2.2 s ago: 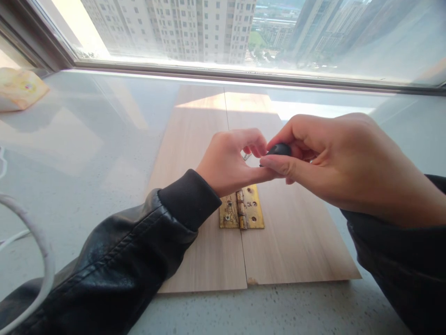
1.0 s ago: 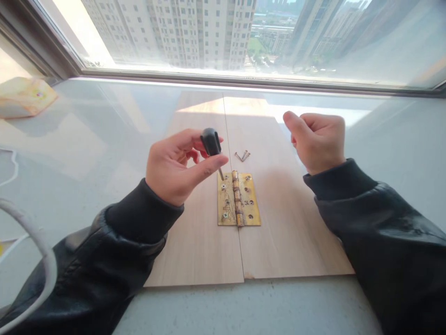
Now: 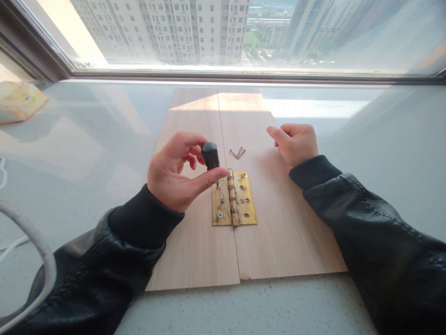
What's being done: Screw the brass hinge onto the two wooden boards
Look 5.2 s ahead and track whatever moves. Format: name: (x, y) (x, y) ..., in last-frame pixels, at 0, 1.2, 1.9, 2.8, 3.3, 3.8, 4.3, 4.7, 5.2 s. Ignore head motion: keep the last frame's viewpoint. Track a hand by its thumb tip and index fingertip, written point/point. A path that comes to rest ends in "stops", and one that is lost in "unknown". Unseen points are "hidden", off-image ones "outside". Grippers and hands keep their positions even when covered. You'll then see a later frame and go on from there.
black-handled screwdriver: (213, 165) (224, 168) (215, 161) (214, 162) (214, 162) (210, 161) (212, 163) stops
small silver screw: (242, 154) (242, 154) (242, 154) (243, 157) (245, 161) (251, 162) (242, 185) (235, 188) (242, 189)
left hand: (228, 174)/(211, 150) (222, 178)/(235, 146) (220, 168)/(225, 139) (216, 169)/(222, 135) (215, 170)/(223, 136) (214, 169)/(215, 132) (216, 170)/(216, 137) stops
right hand: (269, 129)/(277, 147) (268, 130)/(276, 148) (268, 130)/(276, 148) (249, 155)/(245, 157) (250, 160)/(248, 160) (257, 161)/(255, 164) (249, 181)/(245, 186) (241, 187)/(241, 191) (245, 190)/(246, 195)

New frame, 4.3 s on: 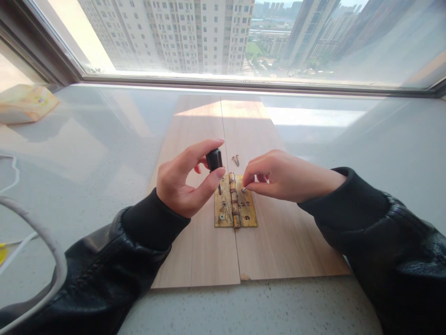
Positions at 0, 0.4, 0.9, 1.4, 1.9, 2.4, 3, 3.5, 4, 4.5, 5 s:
black-handled screwdriver: (216, 167) (216, 167) (216, 168) (217, 168) (217, 168) (220, 168) (257, 160) (256, 163) (254, 161) (252, 164) (258, 168)
left hand: (220, 174)/(221, 143) (220, 174)/(223, 144) (220, 175)/(223, 144) (220, 175)/(223, 144) (221, 175)/(222, 143) (228, 179)/(216, 133) (209, 152)/(210, 156) (205, 146)/(207, 170) (206, 149)/(208, 168) (209, 151)/(209, 169) (208, 152)/(208, 170)
right hand: (250, 185)/(246, 190) (242, 191)/(242, 195) (246, 193)/(247, 199) (247, 187)/(243, 189) (241, 188)/(248, 190) (235, 174)/(239, 169) (255, 150)/(254, 153) (253, 159)/(253, 154) (251, 164)/(252, 148) (258, 166)/(244, 150) (254, 165)/(262, 154)

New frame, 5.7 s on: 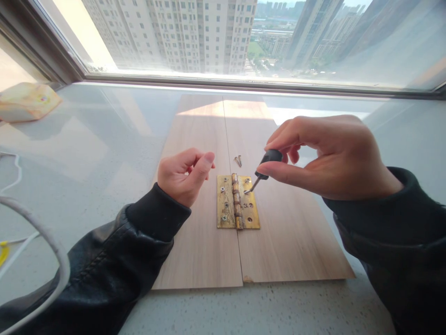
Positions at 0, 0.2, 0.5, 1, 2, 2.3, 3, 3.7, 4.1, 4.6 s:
black-handled screwdriver: (263, 170) (259, 171) (258, 169) (263, 167) (277, 173) (277, 172) (272, 177) (273, 174) (274, 171) (277, 174)
right hand: (257, 173)/(274, 162) (254, 173)/(265, 159) (257, 169)/(253, 153) (265, 173)/(267, 153) (290, 177)/(288, 171) (277, 173)/(275, 168) (261, 172)/(318, 177) (282, 170)/(274, 170) (272, 171)/(283, 169) (278, 179)/(272, 163)

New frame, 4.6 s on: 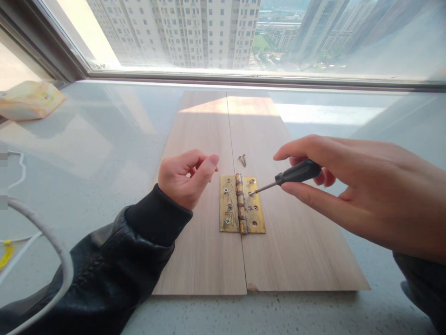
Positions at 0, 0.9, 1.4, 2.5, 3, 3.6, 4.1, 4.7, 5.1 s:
black-handled screwdriver: (284, 177) (291, 185) (290, 192) (267, 190) (281, 190) (273, 188) (280, 188) (276, 189) (264, 189)
left hand: (217, 156)/(215, 174) (214, 157)/(212, 175) (210, 151)/(211, 172) (210, 151)/(210, 173) (208, 149)/(210, 172) (185, 140)/(173, 167) (178, 136)/(161, 160) stops
right hand: (286, 182)/(279, 164) (296, 192)/(314, 190) (279, 197)/(311, 205) (279, 184)/(288, 199) (282, 190)/(282, 199) (282, 185)/(283, 193) (282, 189)/(288, 194) (274, 186)/(290, 193) (278, 186)/(295, 201)

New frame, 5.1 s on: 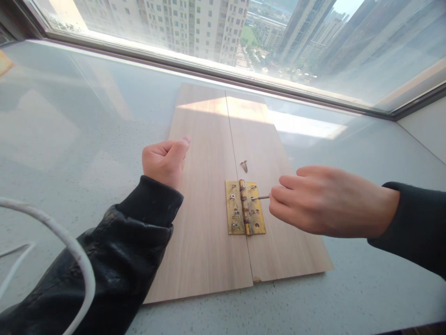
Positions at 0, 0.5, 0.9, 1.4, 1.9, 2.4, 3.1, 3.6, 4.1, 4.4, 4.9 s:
black-handled screwdriver: (268, 197) (275, 195) (261, 198) (269, 198) (260, 199) (273, 196) (265, 199) (264, 198) (278, 198) (265, 199) (275, 196)
right hand: (282, 196)/(294, 209) (277, 195)/(287, 200) (281, 195)/(288, 205) (276, 199)/(282, 201) (283, 202)/(285, 215) (276, 195)/(280, 199) (271, 196)/(284, 202) (279, 200)/(289, 213) (276, 197)/(285, 203) (279, 201)/(293, 215) (279, 195)/(285, 203)

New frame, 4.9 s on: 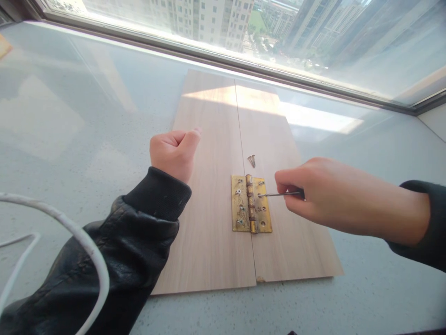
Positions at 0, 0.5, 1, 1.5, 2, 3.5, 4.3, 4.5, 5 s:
black-handled screwdriver: (288, 194) (268, 195) (273, 196) (274, 194) (268, 196) (276, 196) (283, 195) (275, 195) (279, 195)
right hand: (292, 192)/(298, 201) (290, 191)/(295, 203) (290, 193)/(304, 211) (282, 194)/(289, 199) (285, 191)/(295, 201) (288, 196)/(301, 205) (282, 192)/(305, 198) (281, 192)/(300, 199) (286, 200)/(294, 200)

